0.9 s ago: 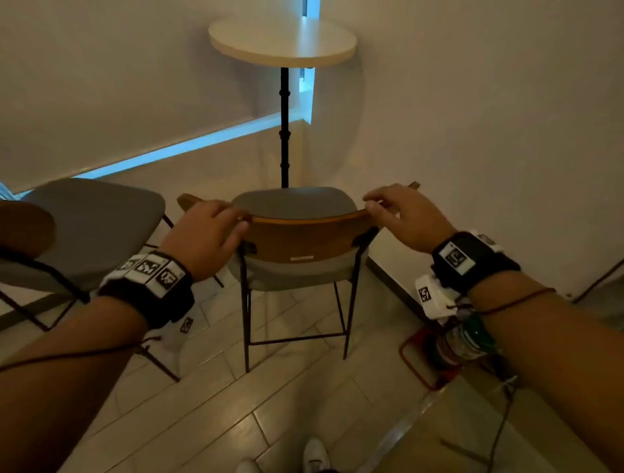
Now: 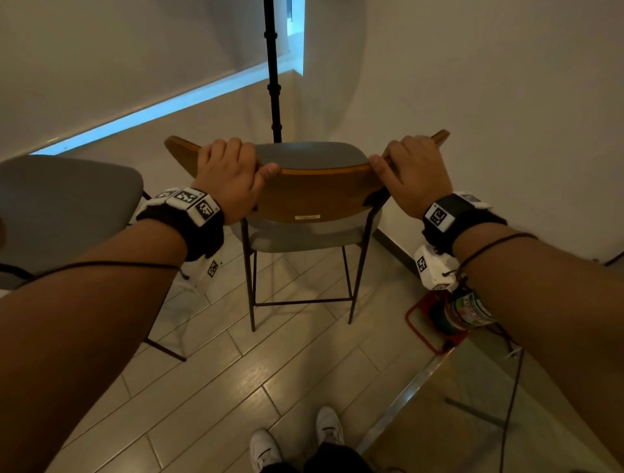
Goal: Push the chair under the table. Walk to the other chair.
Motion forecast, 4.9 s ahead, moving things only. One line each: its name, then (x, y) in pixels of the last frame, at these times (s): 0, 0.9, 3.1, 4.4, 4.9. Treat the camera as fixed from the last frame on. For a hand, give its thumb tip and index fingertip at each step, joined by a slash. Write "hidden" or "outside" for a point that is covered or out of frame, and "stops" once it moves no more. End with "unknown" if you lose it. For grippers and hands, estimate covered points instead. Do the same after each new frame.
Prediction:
wood-backed chair with gray seat: (306, 203) (338, 158) (326, 134) stops
left hand: (271, 162)/(249, 169) (364, 98)/(337, 111) unknown
right hand: (374, 154)/(390, 168) (431, 77)/(438, 96) unknown

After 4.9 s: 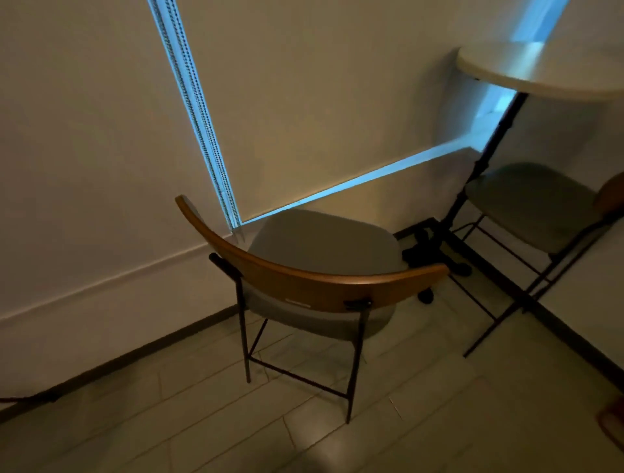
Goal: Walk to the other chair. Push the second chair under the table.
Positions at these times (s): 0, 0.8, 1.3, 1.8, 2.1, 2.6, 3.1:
wood-backed chair with gray seat: (312, 288) (318, 282) (323, 281) (357, 269) (372, 255) (391, 235) (405, 224)

